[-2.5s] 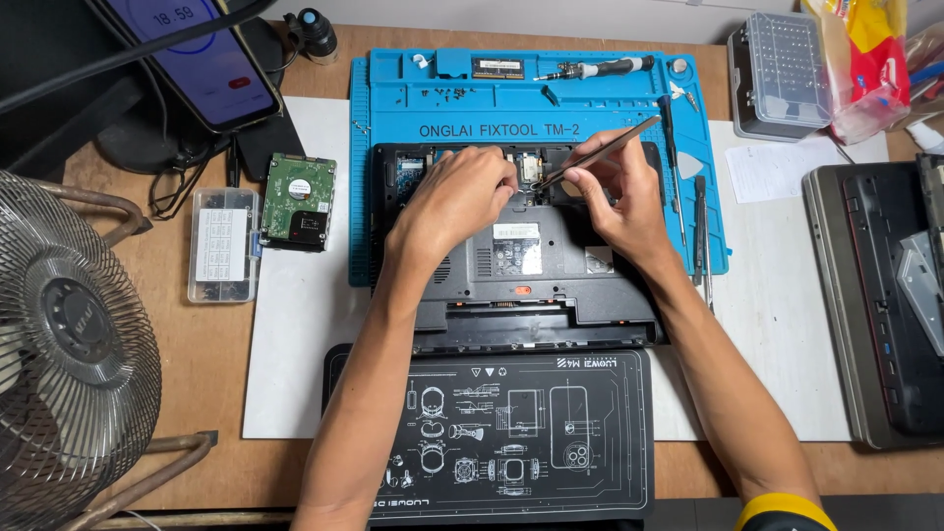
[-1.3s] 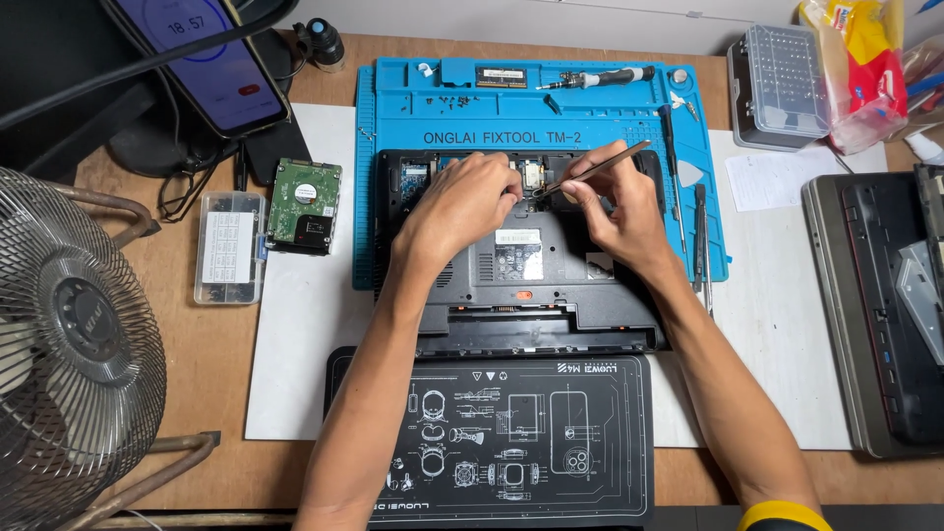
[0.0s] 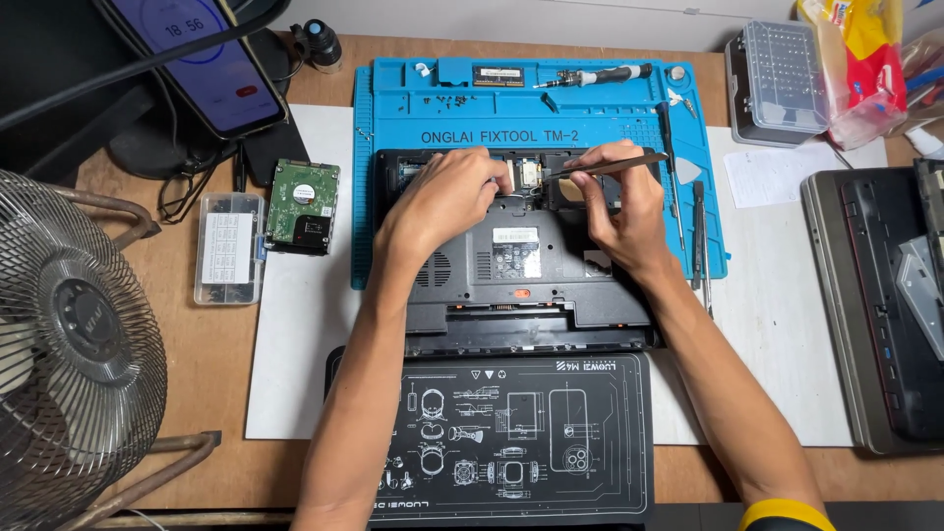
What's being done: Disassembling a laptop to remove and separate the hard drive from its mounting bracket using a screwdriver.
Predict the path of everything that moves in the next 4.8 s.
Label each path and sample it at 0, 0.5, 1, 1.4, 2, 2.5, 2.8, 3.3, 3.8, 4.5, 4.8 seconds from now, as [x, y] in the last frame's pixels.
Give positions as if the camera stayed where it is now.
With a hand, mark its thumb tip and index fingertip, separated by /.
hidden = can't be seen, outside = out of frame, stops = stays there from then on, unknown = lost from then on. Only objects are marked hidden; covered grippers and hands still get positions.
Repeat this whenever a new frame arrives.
metal tweezers: [605, 167] [589, 181] [582, 176] [582, 176] [577, 180] [597, 156] [616, 164] [717, 191] [713, 194] [716, 214] hidden
left hand: [494, 188]/[506, 198] [495, 191]/[507, 202] [497, 188]/[501, 207] [496, 189]/[502, 205] [498, 190]/[510, 202] [514, 193]/[522, 196] [534, 200]/[546, 184] [556, 215]/[572, 189] [517, 197]/[525, 168] [405, 175]/[389, 153] [373, 184]/[357, 160]
right hand: [584, 171]/[593, 162] [559, 185]/[568, 175] [563, 182]/[568, 171] [565, 182]/[571, 170] [557, 185]/[558, 182] [598, 176]/[575, 153] [637, 188]/[626, 165] [729, 215]/[730, 200] [721, 211]/[727, 198] [707, 203]/[710, 191] [666, 217]/[658, 205]

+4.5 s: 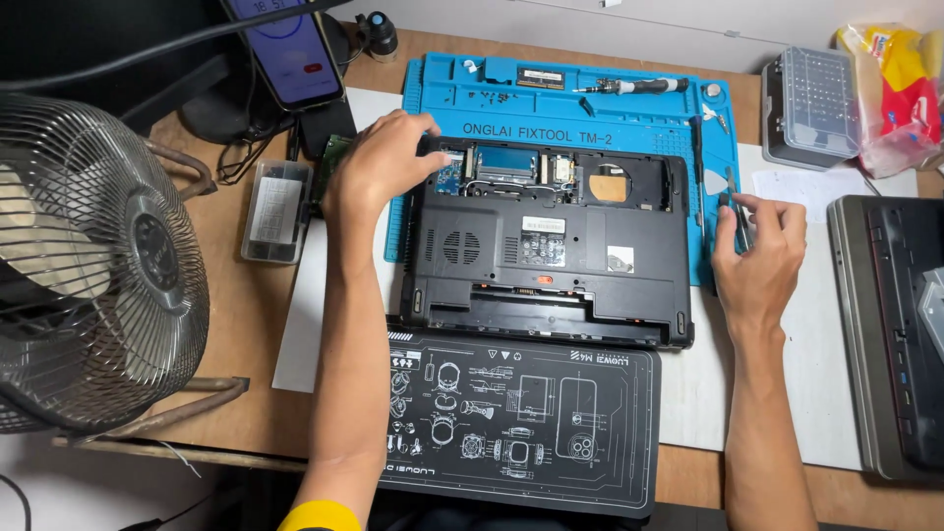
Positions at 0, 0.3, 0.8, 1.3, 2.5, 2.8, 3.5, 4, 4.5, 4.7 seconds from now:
hard drive with green circuit board in its bracket: [333, 156] [333, 156] [346, 176] [354, 176] [522, 231] stops
long screwdriver with slim black handle: [701, 181] [701, 181] [701, 181] [701, 181] [701, 181] [702, 181] [737, 192] [759, 210] [735, 201] [664, 199]
left hand: [447, 158]/[433, 138] [416, 163]/[403, 141] [373, 181]/[336, 148] [378, 186]/[347, 156] [482, 199]/[477, 168] [402, 165]/[407, 160] [413, 175]/[417, 167] [420, 178]/[424, 169] stops
right hand: [731, 211]/[735, 199] [690, 219]/[683, 206] [695, 222]/[686, 213] [704, 224]/[695, 215] [696, 223]/[710, 219] [704, 221]/[710, 221] [763, 203]/[769, 202] [738, 207]/[726, 202] [718, 214]/[710, 195] [691, 231]/[685, 213]

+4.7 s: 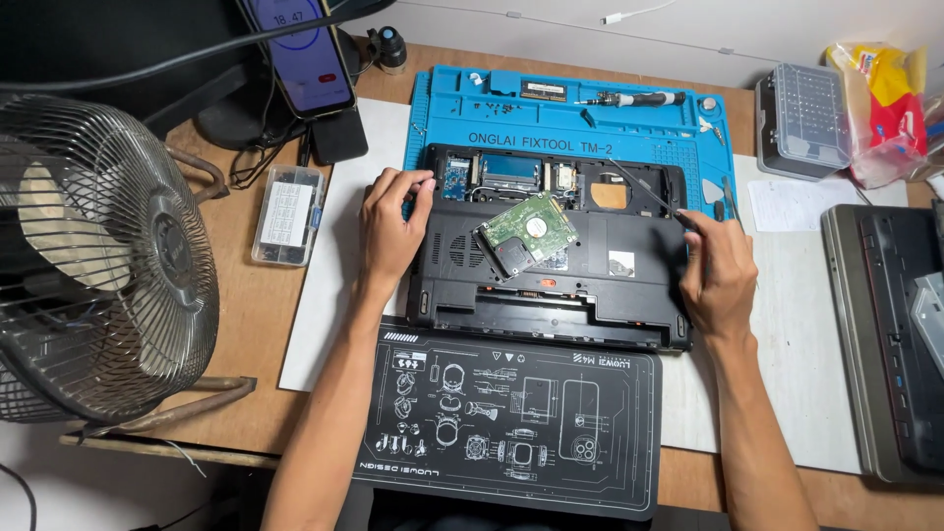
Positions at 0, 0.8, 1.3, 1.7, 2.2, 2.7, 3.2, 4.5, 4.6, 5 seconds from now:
long screwdriver with slim black handle: [664, 204] [461, 151] [449, 142] [541, 181] [578, 223] [552, 242] stops
left hand: [430, 182]/[433, 177] [409, 186]/[410, 184] [408, 183]/[408, 182] [410, 179]/[413, 174] [481, 209]/[488, 198] [507, 236]/[522, 223] [502, 234]/[516, 224] stops
right hand: [690, 235]/[683, 217] [496, 169]/[493, 156] [471, 155]/[471, 144] [564, 206]/[572, 197] [583, 247]/[591, 237] [572, 263]/[574, 249] [571, 266]/[571, 251] stops

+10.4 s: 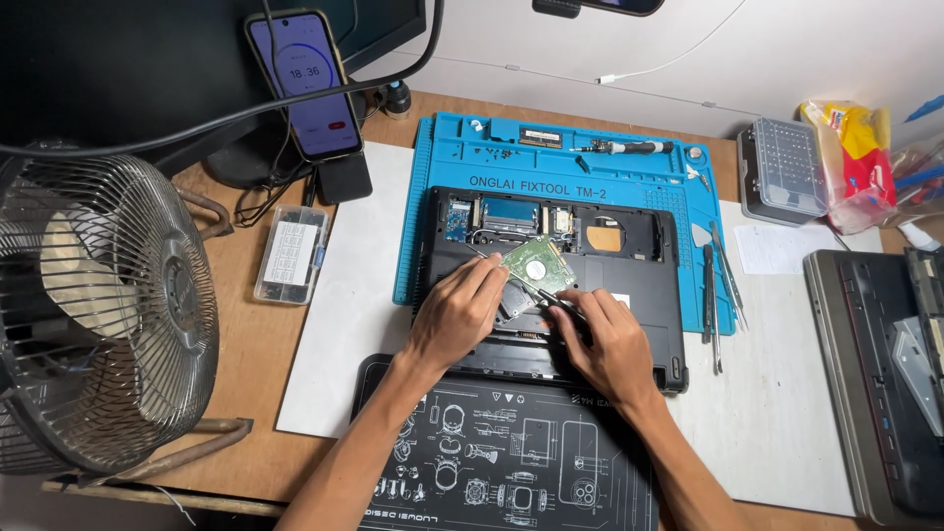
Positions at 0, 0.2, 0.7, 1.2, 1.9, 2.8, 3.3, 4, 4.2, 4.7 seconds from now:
long screwdriver with slim black handle: [541, 292] [541, 292] [544, 291] [547, 288] [542, 293] [543, 291] [541, 286] [569, 272] [545, 280] [549, 277]
left hand: [500, 281]/[506, 276] [501, 283]/[507, 278] [497, 281]/[504, 276] [467, 248]/[459, 246] [459, 249]/[453, 244] [503, 283]/[510, 282] [456, 253]/[479, 238] [470, 261]/[487, 253] [472, 263]/[488, 254] [505, 285]/[504, 274]
right hand: [556, 311]/[557, 299] [556, 313]/[557, 302] [557, 310]/[559, 301] [566, 307]/[567, 298] [563, 310]/[561, 299] [560, 307]/[561, 298] [567, 307]/[560, 292] [589, 292]/[586, 282] [570, 304]/[566, 285] [575, 303]/[566, 287]

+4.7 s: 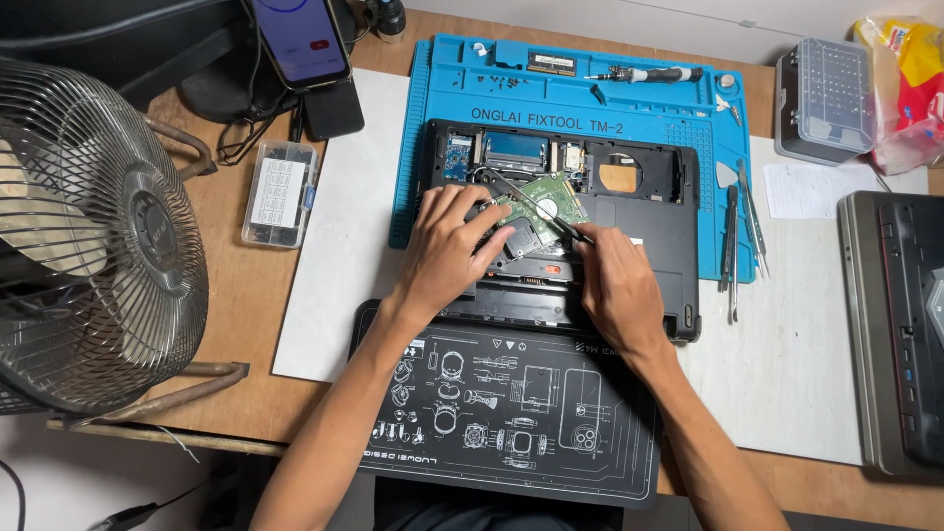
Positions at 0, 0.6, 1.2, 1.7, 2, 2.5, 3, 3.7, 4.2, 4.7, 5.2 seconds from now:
hard drive with green circuit board in its bracket: [537, 217] [537, 217] [538, 219] [538, 223] [539, 225] [532, 228] [520, 194] [578, 101] [597, 88] [603, 70] [609, 92]
long screwdriver with slim black handle: [556, 220] [561, 213] [570, 210] [564, 211] [581, 204] [632, 206] [605, 226] stops
left hand: [507, 229]/[507, 217] [509, 230]/[508, 220] [512, 235]/[508, 225] [537, 281]/[507, 230] [527, 273]/[510, 228] [530, 263]/[539, 207] [512, 233]/[522, 187] [565, 119]/[587, 92] [589, 117]/[604, 70] [567, 140]/[575, 79] [585, 142]/[597, 89]
right hand: [584, 249]/[575, 232] [585, 246]/[578, 227] [594, 245]/[586, 225] [589, 245]/[573, 209] [602, 243]/[589, 205] [657, 232]/[652, 226] [626, 249]/[624, 234] [691, 134]/[682, 114] [611, 141]/[631, 81] [563, 126]/[621, 13] [570, 120]/[633, 28]

